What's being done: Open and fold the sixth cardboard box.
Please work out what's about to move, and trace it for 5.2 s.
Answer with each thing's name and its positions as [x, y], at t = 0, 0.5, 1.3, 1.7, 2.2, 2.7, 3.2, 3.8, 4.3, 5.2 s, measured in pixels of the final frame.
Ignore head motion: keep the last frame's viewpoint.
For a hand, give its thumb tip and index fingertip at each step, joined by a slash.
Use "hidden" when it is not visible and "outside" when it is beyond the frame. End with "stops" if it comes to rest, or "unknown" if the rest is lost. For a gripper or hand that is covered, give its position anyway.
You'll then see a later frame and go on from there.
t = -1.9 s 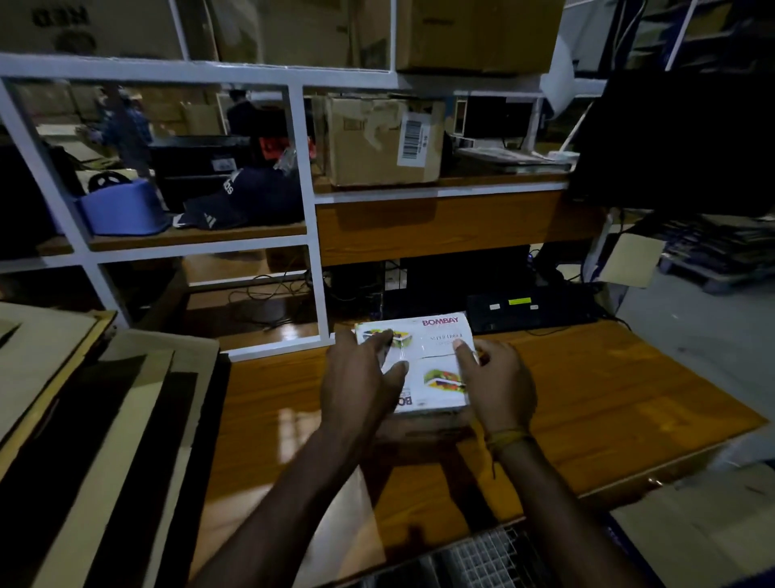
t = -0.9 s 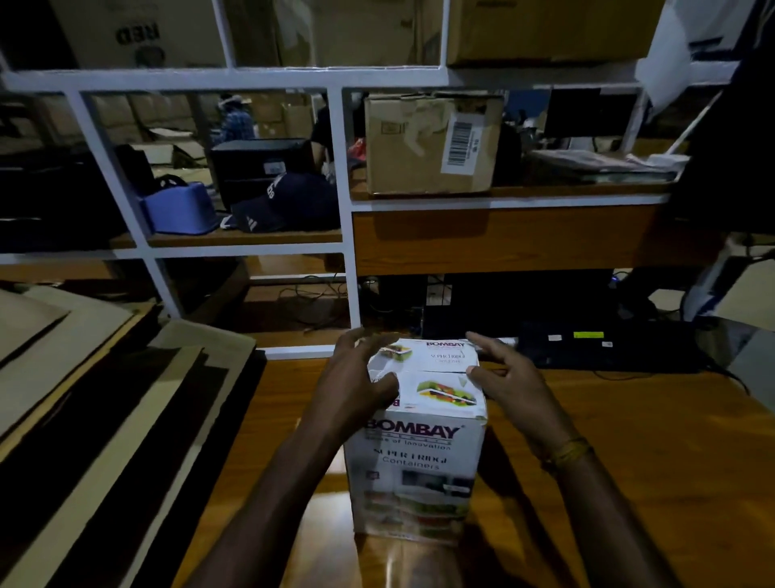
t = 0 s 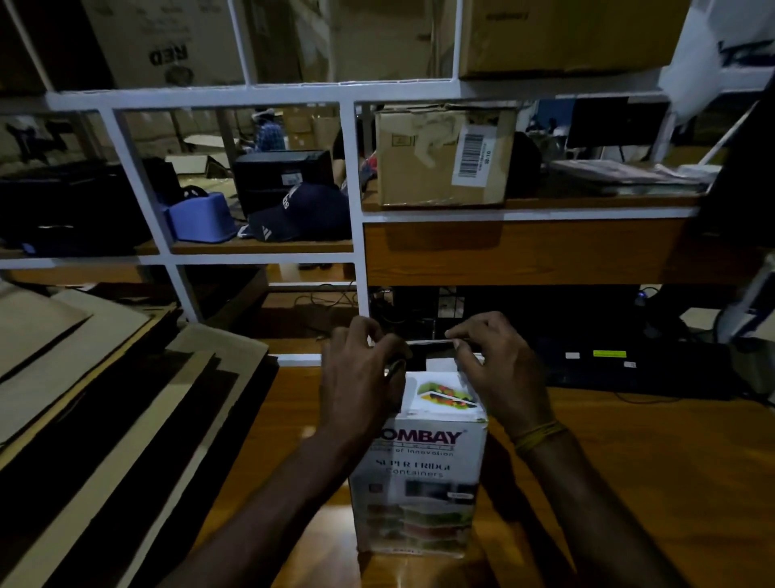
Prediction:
white and maroon Bombay cardboard box: [418, 449] [403, 447] [393, 442] [375, 443] [367, 449] [376, 465] [288, 503] [265, 485] [248, 474] [277, 463]
left hand: [400, 375]/[402, 353] [411, 373]/[402, 314] [385, 404]/[395, 354] [373, 388]/[384, 366] [370, 448]/[382, 434] [377, 458]/[378, 425] [323, 464]/[346, 442] [279, 432]/[297, 417] [255, 423]/[275, 366] [252, 427]/[279, 340]
right hand: [459, 342]/[451, 334] [419, 367]/[423, 320] [410, 428]/[419, 355] [425, 402]/[425, 370] [394, 461]/[413, 422] [425, 459]/[432, 426] [356, 484]/[362, 419] [316, 404]/[316, 404] [272, 386]/[272, 378] [289, 382]/[290, 332]

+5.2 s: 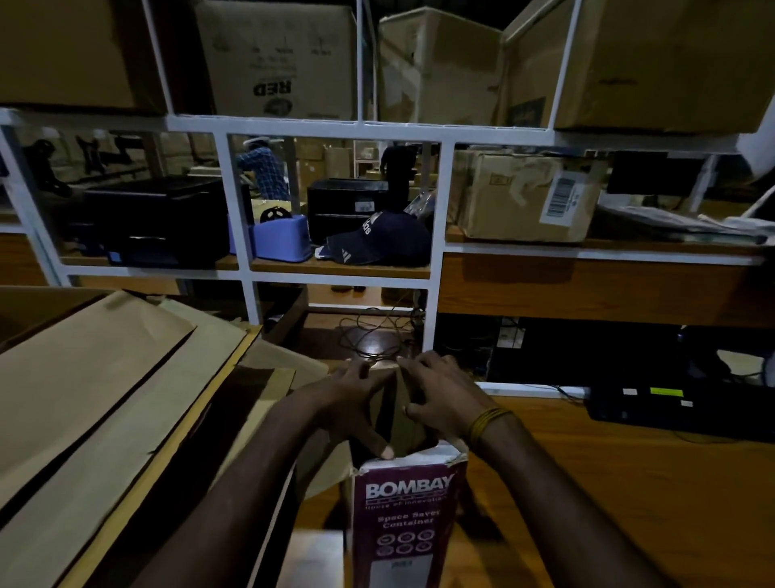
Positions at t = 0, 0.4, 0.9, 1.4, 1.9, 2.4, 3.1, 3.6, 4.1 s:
white and maroon Bombay cardboard box: [403, 487] [399, 485] [398, 482] [411, 507] [423, 524] [417, 497] [415, 449] [396, 431] [401, 429]
left hand: [386, 450]/[396, 363] [398, 431]/[393, 361] [396, 448]/[401, 409] [398, 451]/[400, 391] [424, 535]/[407, 477] [399, 472]/[403, 449] [393, 428]/[405, 401] [374, 402]/[375, 366] [372, 408]/[369, 387]
right hand: [405, 406]/[400, 355] [402, 387]/[394, 352] [400, 456]/[400, 382] [432, 443]/[417, 390] [438, 492]/[425, 463] [438, 479]/[434, 443] [459, 421]/[446, 399] [409, 421]/[425, 415] [430, 430]/[437, 424]

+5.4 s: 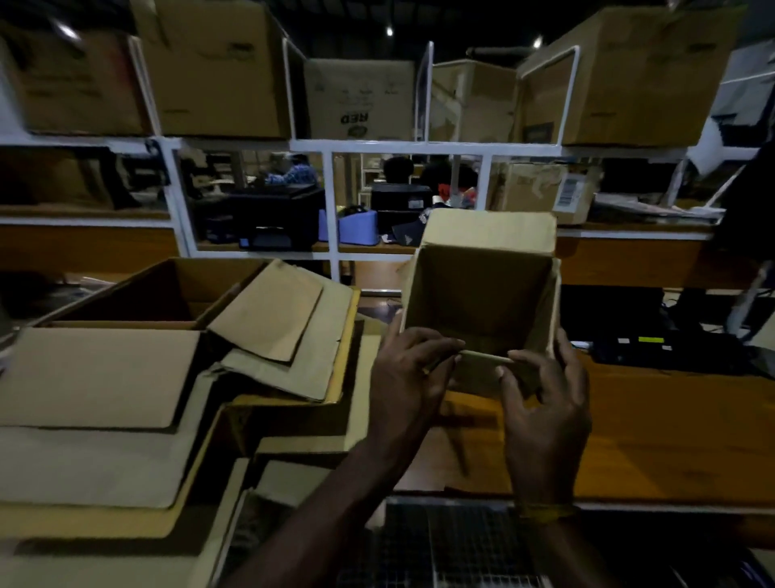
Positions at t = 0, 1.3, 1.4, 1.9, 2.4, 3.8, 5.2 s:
white and maroon Bombay cardboard box: [482, 313] outside outside [93, 273] [127, 285] [90, 289] [99, 313]
left hand: [451, 353]/[454, 339] outside/[1, 173] [13, 198]/[24, 188] [144, 278]/[150, 277] [163, 287]/[170, 285] [173, 308]/[173, 278] [287, 486]/[281, 415]
right hand: [500, 369]/[508, 353] [51, 189]/[48, 172] [68, 203]/[62, 187] [165, 289]/[164, 278] [167, 303]/[181, 285] [187, 306]/[209, 286] [337, 478]/[361, 421]

